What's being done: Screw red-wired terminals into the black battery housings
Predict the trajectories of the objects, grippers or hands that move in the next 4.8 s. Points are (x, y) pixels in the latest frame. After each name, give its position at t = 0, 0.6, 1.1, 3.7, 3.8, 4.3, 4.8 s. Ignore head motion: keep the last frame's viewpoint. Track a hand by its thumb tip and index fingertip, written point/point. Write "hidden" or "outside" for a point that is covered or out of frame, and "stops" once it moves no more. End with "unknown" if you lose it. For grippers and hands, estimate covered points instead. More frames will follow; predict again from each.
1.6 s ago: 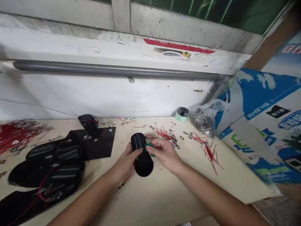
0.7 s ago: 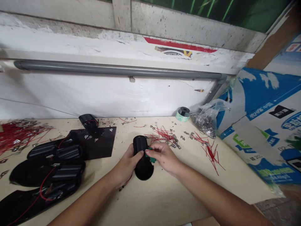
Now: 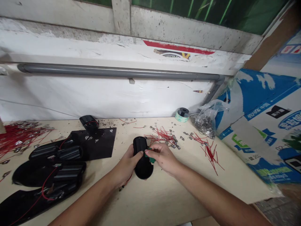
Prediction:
black battery housing: (142, 158) (138, 150) (138, 151) hidden hidden hidden hidden
black battery housing: (63, 178) (63, 178) (63, 178) (101, 141) (120, 143) (132, 150) (139, 158)
green-handled screwdriver: (152, 159) (157, 141) (158, 149) hidden (193, 188) (155, 147) (163, 141)
left hand: (146, 150)/(145, 146) (137, 143)/(140, 143) (138, 144)/(139, 142) (113, 130)/(113, 119) (127, 128)/(127, 124) (137, 133)/(137, 138) (138, 139)/(139, 138)
right hand: (145, 151)/(151, 158) (157, 149)/(156, 139) (155, 142)/(156, 144) outside (181, 205)/(179, 199) (144, 150)/(144, 146) (151, 141)/(150, 132)

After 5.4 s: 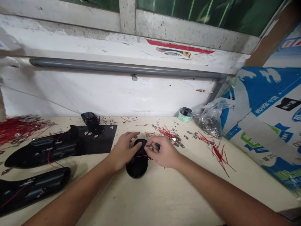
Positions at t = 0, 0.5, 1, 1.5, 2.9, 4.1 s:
black battery housing: (138, 159) (140, 163) (139, 165) (140, 164) (139, 165) (138, 169)
green-handled screwdriver: (157, 145) (157, 146) (155, 134) (153, 134) (153, 136) (149, 142)
left hand: (142, 141)/(143, 135) (148, 147)/(149, 149) (149, 146)/(146, 151) (148, 146)/(145, 151) (148, 146)/(145, 152) (147, 151)/(144, 154)
right hand: (146, 148)/(148, 150) (146, 149)/(147, 148) (154, 134)/(150, 127) (149, 135)/(150, 134) (149, 137)/(149, 139) (145, 143)/(148, 150)

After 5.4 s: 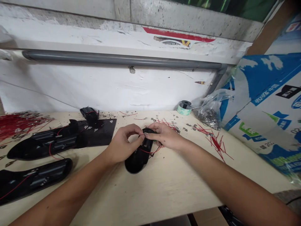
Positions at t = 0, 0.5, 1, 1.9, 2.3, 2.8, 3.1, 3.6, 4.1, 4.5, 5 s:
black battery housing: (140, 153) (147, 155) (148, 152) (147, 146) (147, 146) (148, 142) (148, 141) (151, 146) stops
left hand: (145, 136)/(144, 137) (141, 139)/(156, 137) (143, 137)/(147, 133) (141, 134)/(146, 132) (144, 138)/(149, 136) (142, 136)/(148, 137) (144, 134)/(148, 135) (148, 137)/(150, 141) stops
right hand: (145, 136)/(146, 132) (145, 133)/(143, 132) (146, 132)/(144, 131) (147, 127)/(147, 128) (148, 127)/(147, 126) (150, 124)/(150, 125) (150, 123)/(149, 123) (149, 126)/(147, 126) (149, 127)/(148, 129) stops

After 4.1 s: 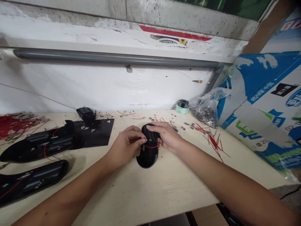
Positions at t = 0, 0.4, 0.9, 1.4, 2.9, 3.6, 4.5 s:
black battery housing: (148, 146) (149, 145) (150, 146) (150, 147) (148, 146) (143, 137) (145, 138)
left hand: (145, 139)/(147, 141) (147, 136)/(148, 139) (147, 137)/(149, 140) (147, 138)/(149, 140) (146, 140)/(147, 138) (144, 134)/(149, 134) (143, 134)/(148, 132)
right hand: (146, 127)/(146, 129) (146, 127)/(146, 129) (146, 128)/(147, 130) (145, 129)/(147, 131) (146, 127)/(146, 127) (144, 132)/(144, 132) (143, 134)/(143, 133)

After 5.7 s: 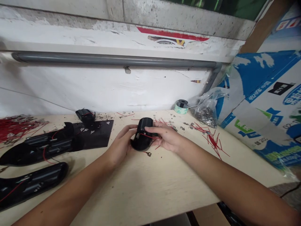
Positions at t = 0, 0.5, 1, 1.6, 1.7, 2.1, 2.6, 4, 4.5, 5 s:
black battery housing: (142, 134) (145, 129) (145, 128) (142, 137) (142, 137) (142, 138) (144, 136) hidden hidden hidden
red wire with metal terminal: (145, 153) (145, 153) (145, 153) (145, 153) (145, 153) (145, 153) (145, 153) (142, 153) (143, 155) (142, 142)
left hand: (138, 129)/(141, 126) (146, 140)/(150, 138) (131, 125)/(127, 126) (138, 134)/(144, 133) (138, 134)/(143, 133) (137, 133)/(141, 135) (140, 135)/(144, 138) (144, 155)/(149, 154) (148, 155)/(150, 157) (141, 140)/(145, 144)
right hand: (146, 129)/(145, 128) (147, 124)/(149, 123) (150, 122)/(151, 124) (144, 129)/(144, 128) (144, 129)/(144, 129) (144, 130)/(143, 127) (145, 128)/(145, 127) unknown

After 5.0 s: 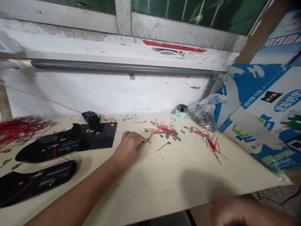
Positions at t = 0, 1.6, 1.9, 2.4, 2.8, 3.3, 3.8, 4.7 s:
black battery housing: (37, 181) (67, 168) (135, 142) (150, 141) (164, 158) (141, 144) (148, 161) (144, 159)
green-handled screwdriver: hidden (159, 136) (161, 137) (163, 140) (164, 139) (165, 139) (164, 142) (158, 131)
left hand: (144, 142)/(147, 145) (94, 162)/(98, 144) (136, 152)/(151, 147) (143, 150)/(161, 143) (155, 140)/(154, 135) (133, 143)/(135, 137) (153, 142)/(152, 138) (151, 142)/(150, 144)
right hand: outside (158, 135)/(154, 136) (155, 133)/(151, 131) (155, 129)/(158, 138) (154, 144)/(154, 146) (156, 129)/(151, 134) (154, 136)/(155, 139) (154, 132)/(154, 131)

